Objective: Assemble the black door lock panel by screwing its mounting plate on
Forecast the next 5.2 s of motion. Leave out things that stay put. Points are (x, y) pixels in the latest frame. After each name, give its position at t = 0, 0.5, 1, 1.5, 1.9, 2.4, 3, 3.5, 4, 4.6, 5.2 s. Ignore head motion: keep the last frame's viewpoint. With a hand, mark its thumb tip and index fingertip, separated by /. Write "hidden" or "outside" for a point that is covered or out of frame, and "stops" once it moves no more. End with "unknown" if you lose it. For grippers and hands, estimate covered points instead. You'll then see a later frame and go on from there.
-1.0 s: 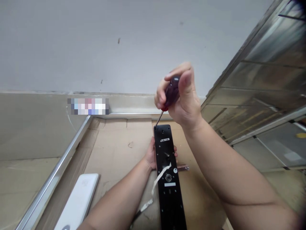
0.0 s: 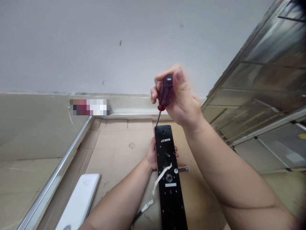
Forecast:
purple-handled screwdriver: (163, 104) (165, 104) (165, 103) (163, 103) (167, 102) (165, 103) (166, 102) (166, 105) (176, 101) (200, 114) (179, 149)
left hand: (154, 137)/(174, 146) (154, 137)/(174, 147) (154, 137)/(175, 148) (154, 137)/(175, 147) (154, 137)/(175, 147) (154, 137)/(175, 147) (154, 137)/(174, 147) (154, 137)/(175, 147) (154, 137)/(175, 147) (156, 132)/(154, 126) (157, 130)/(157, 128)
right hand: (180, 65)/(165, 82) (186, 61)/(163, 83) (185, 64)/(168, 78) (191, 59)/(165, 81) (186, 61)/(173, 75) (184, 63)/(169, 79) (194, 51)/(167, 81) (197, 58)/(170, 85) (209, 59)/(186, 81) (215, 83)/(204, 97) (164, 136)/(165, 138)

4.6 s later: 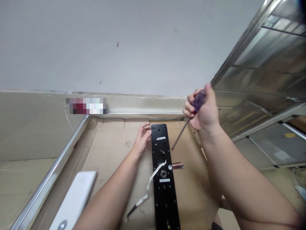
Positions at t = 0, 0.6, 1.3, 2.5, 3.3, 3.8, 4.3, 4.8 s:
purple-handled screwdriver: (192, 113) (174, 147) stops
left hand: (152, 131)/(150, 125) (153, 129)/(153, 127) (153, 128)/(153, 127) (151, 127)/(151, 128) (142, 126)/(139, 126) (138, 144)/(137, 144) (151, 146)/(153, 149) (158, 177)/(162, 156)
right hand: (204, 85)/(196, 97) (159, 135)/(161, 137) (159, 134)/(161, 136) (159, 134)/(162, 136) (160, 135)/(163, 136) (160, 135)/(163, 136) (160, 137)/(162, 139) (161, 132)/(163, 136)

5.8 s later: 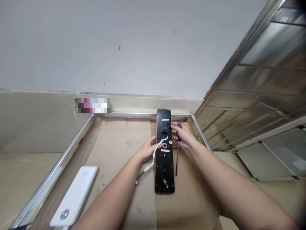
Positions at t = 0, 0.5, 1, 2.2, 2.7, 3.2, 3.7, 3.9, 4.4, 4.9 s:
purple-handled screwdriver: (179, 141) (181, 141) (187, 139) (192, 146) (188, 150) (180, 159) (177, 153) (174, 149) (173, 145) (176, 152)
left hand: (164, 145)/(164, 139) (162, 147)/(159, 138) (155, 150)/(153, 135) (162, 146)/(162, 144) (161, 151)/(162, 144) (160, 154)/(162, 144) (159, 152)/(164, 144) (160, 152)/(164, 143) (158, 154)/(159, 138) (163, 158)/(166, 155)
right hand: (170, 126)/(171, 124) (170, 129)/(174, 127) (183, 118)/(185, 125) (214, 135)/(201, 136) (219, 148)/(200, 146) (198, 165)/(187, 157) (204, 160)/(180, 155) (197, 149)/(174, 151) (195, 137)/(177, 140) (195, 139)/(175, 151)

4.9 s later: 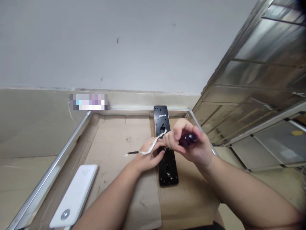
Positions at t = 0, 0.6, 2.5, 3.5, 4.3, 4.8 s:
purple-handled screwdriver: (180, 141) (174, 139) (175, 151) (191, 136) (196, 121) (196, 119)
right hand: (198, 127)/(179, 140) (183, 140)/(175, 132) (194, 166)/(179, 153) (211, 114)/(196, 137) (214, 97)/(205, 113) (211, 97)/(206, 111)

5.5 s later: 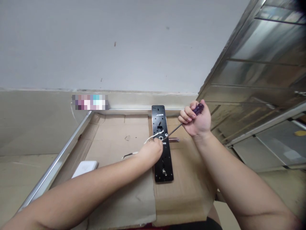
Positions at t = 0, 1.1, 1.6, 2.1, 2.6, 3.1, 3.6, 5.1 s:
purple-handled screwdriver: (189, 117) (191, 116) (187, 123) (178, 131) (176, 132) (176, 136) stops
left hand: (156, 147)/(157, 147) (132, 131)/(131, 133) (134, 136)/(133, 137) (135, 138)/(136, 136) (135, 137)/(136, 137) (134, 137)/(134, 138) (134, 136)/(136, 136) (135, 136)/(136, 135)
right hand: (201, 97)/(196, 110) (208, 95)/(199, 109) (191, 104)/(188, 111) (173, 120)/(177, 115) (172, 123)/(174, 118) (171, 127)/(173, 123) (170, 129)/(172, 124) (170, 129)/(171, 126)

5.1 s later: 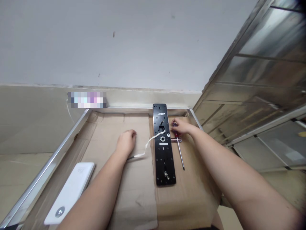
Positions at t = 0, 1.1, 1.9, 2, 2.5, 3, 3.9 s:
left hand: (134, 136)/(136, 135) (133, 136)/(136, 135) (133, 137)/(137, 136) (133, 137)/(137, 136) (133, 137)/(137, 135) (136, 134)/(137, 134) (146, 140)/(147, 136)

